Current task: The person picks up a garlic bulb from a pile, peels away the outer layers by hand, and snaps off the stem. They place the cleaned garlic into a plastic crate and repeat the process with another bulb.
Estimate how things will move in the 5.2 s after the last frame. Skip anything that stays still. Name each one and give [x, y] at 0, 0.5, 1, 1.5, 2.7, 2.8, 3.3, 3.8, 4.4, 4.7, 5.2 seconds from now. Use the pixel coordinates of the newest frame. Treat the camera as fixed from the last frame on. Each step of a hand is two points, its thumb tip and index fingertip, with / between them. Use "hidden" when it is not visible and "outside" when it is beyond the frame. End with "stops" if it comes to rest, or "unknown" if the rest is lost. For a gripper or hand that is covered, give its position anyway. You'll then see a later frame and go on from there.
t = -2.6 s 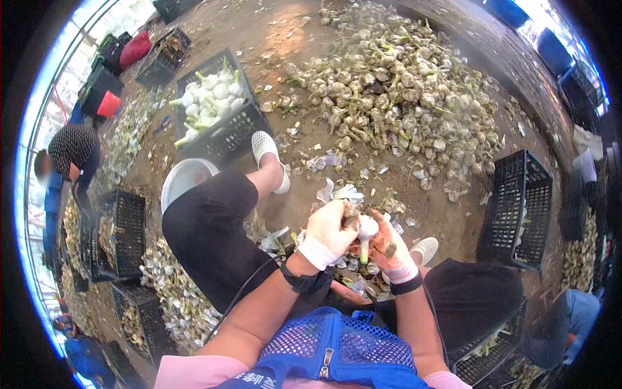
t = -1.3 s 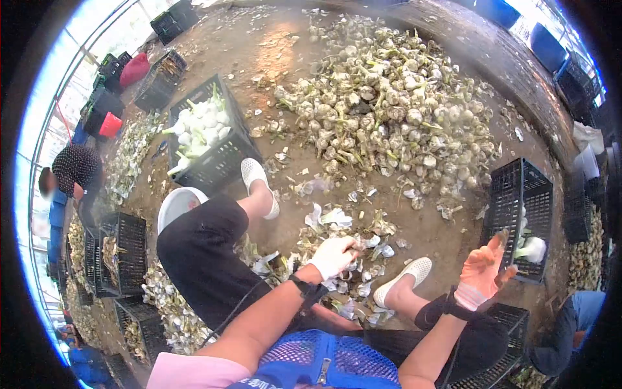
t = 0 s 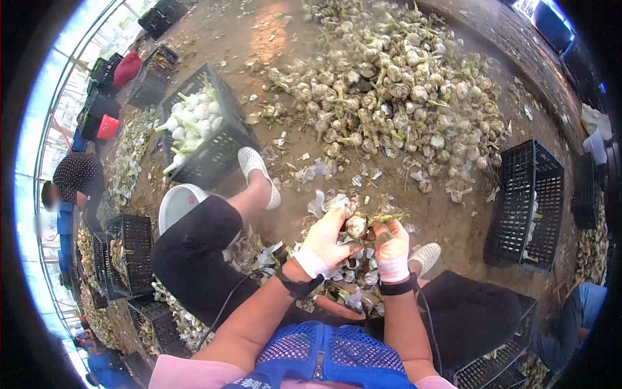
garlic bulb: [357, 227] [359, 246] [329, 244] [336, 247] [367, 260] [363, 260] [365, 265] [385, 263] [404, 275] [400, 279] [399, 280]
left hand: [359, 245]/[353, 209] [352, 260]/[358, 232] [308, 229]/[335, 228] [339, 264]/[344, 234] [346, 257]/[347, 249] [348, 250]/[346, 247] [315, 225]/[330, 215] [358, 231]/[352, 230] [386, 272]/[384, 257] [389, 277]/[387, 268] [381, 283]/[383, 262]
right hand: [377, 225]/[376, 217] [379, 232]/[373, 224] [346, 255]/[346, 242] [371, 238]/[369, 233] [362, 273]/[370, 246] [366, 277]/[368, 249] [357, 277]/[361, 249] [385, 272]/[377, 258] [405, 271]/[398, 258] [399, 285]/[394, 271] [391, 289]/[383, 280]

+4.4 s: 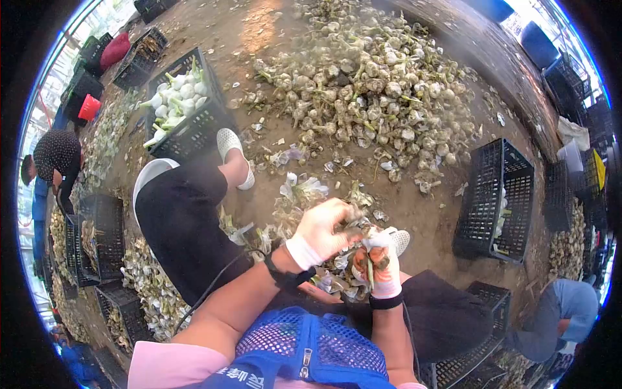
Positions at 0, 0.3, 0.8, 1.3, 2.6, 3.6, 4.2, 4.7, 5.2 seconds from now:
garlic bulb: hidden hidden hidden hidden [327, 114] [339, 221] [324, 218] [305, 207] [335, 216]
left hand: [358, 233]/[356, 219] [361, 241]/[359, 231] [354, 245]/[355, 226] [352, 232]/[352, 196] [332, 135]/[332, 124] [336, 233]/[340, 202] [316, 203]/[329, 205] [291, 191]/[308, 181] [323, 224]/[324, 209]
right hand: [377, 238]/[369, 229] [371, 249]/[366, 239] [364, 251]/[356, 246] [389, 249]/[366, 241] [338, 208]/[341, 205] [355, 213]/[351, 207] [339, 230]/[340, 217] [326, 228]/[328, 206] [331, 225]/[335, 209]

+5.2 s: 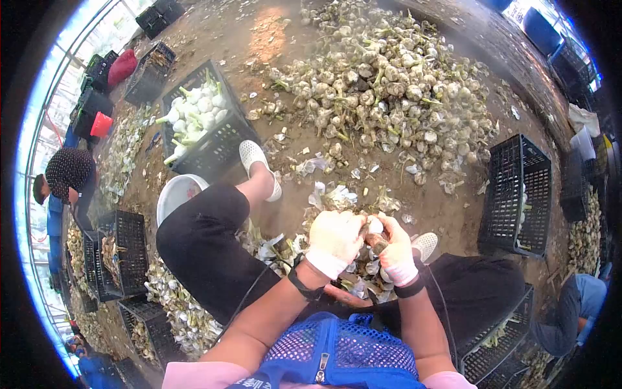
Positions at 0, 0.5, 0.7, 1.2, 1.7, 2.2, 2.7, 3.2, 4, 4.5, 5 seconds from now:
garlic bulb: [373, 226] [381, 229] [388, 225] [403, 228] hidden hidden hidden hidden hidden hidden hidden
garlic bulb: hidden hidden hidden hidden [337, 153] [355, 158] [368, 222] [360, 223] [346, 219] [348, 212] [334, 208]
left hand: [362, 235]/[362, 220] [362, 224]/[365, 223] [339, 198]/[347, 191] [372, 190]/[375, 186] [341, 169]/[333, 150] [358, 160]/[351, 147] [367, 237]/[369, 208] [364, 233]/[359, 206] [349, 219]/[351, 203] [360, 213]/[352, 195] [335, 205]/[335, 189]
right hand: [369, 235]/[371, 219] [404, 242]/[380, 211] [396, 238]/[385, 221] [416, 237]/[403, 226] [416, 201]/[403, 195] [387, 198]/[385, 192] [377, 213]/[375, 209] [374, 223]/[371, 214] [352, 223]/[348, 217] [359, 222]/[362, 214] [350, 235]/[350, 215]

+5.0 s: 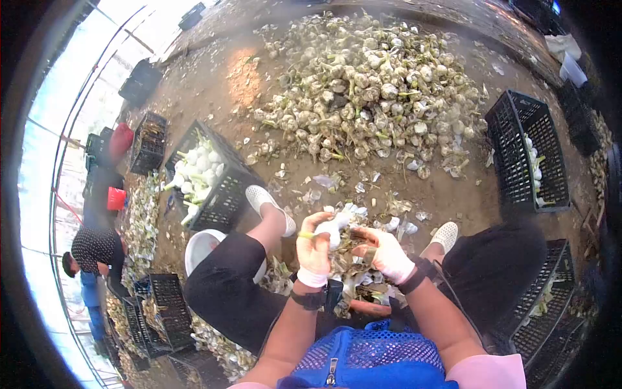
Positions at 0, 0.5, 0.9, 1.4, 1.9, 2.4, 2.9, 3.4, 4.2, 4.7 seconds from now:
garlic bulb: [328, 233] [371, 250] [383, 249] [483, 197] hidden hidden hidden hidden hidden hidden
garlic bulb: hidden hidden hidden hidden [322, 148] [351, 190] [363, 232] [361, 233] [358, 228] [362, 228]
left hand: [326, 231]/[327, 214] [352, 227]/[351, 223] [357, 231]/[355, 225] [367, 235]/[359, 227] [329, 155]/[313, 147] [355, 194]/[344, 178] [365, 244]/[357, 218] [358, 246]/[357, 219] [364, 242]/[350, 215] [378, 250]/[348, 222]
right hand: [354, 252]/[352, 233] [377, 264]/[373, 237] [406, 221]/[377, 235] [501, 204]/[474, 191] [387, 209]/[381, 210] [376, 203]/[377, 200] [374, 220]/[373, 217] [382, 222]/[377, 226] [368, 233]/[370, 227] [378, 238]/[376, 232]

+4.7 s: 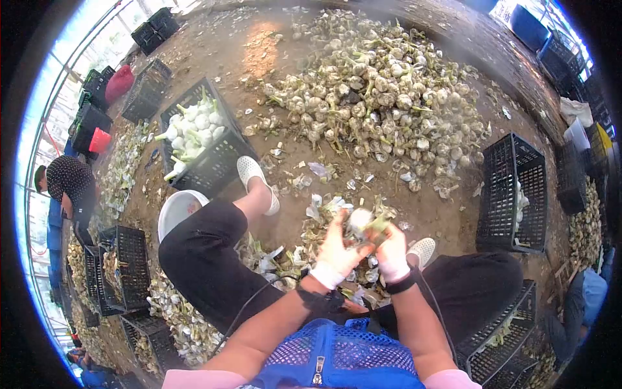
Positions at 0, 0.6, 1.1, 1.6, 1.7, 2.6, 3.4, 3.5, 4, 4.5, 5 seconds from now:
garlic bulb: [359, 221] [325, 225] [371, 233] [358, 241] [367, 245] [384, 261] hidden hidden hidden hidden hidden
left hand: [368, 245]/[344, 213] [299, 201]/[323, 201] [358, 241]/[360, 226] [346, 231]/[341, 226] [363, 243]/[356, 236] [394, 243]/[393, 225] [324, 267]/[332, 257] [280, 282]/[288, 276] [323, 131]/[323, 122] [322, 152]/[323, 141] [341, 181]/[340, 165]
right hand: [375, 233]/[370, 228] [367, 240]/[368, 232] [372, 237]/[371, 223] [379, 238]/[359, 225] [378, 230]/[360, 227] [409, 241]/[388, 235] [417, 209]/[407, 201] [400, 203]/[391, 197] [387, 209]/[379, 208] [381, 208]/[373, 205] [374, 212]/[375, 202]

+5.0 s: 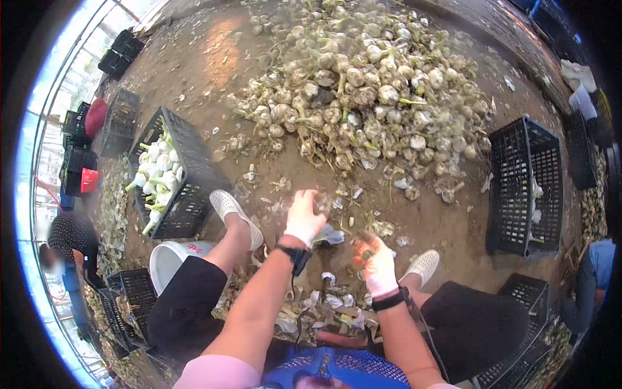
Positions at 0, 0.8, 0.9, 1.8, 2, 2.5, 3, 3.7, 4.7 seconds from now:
garlic bulb: [320, 203] [352, 298] [352, 295] [305, 293] [346, 307] [349, 312] [365, 304] [399, 299] [526, 279]
left hand: [320, 213]/[315, 193] [343, 309]/[352, 293] [339, 308]/[349, 291] [281, 283]/[298, 260] [329, 336]/[322, 279] [332, 293]/[332, 286] [305, 289]/[302, 268] [367, 279]/[368, 270] [364, 272]/[358, 275]
right hand: [361, 248]/[362, 233] [364, 287]/[360, 279] [365, 288]/[362, 280] [350, 310]/[344, 284] [349, 313]/[348, 284] [354, 326]/[350, 298] [368, 313]/[360, 294] [409, 315]/[397, 297] [508, 303]/[499, 291]

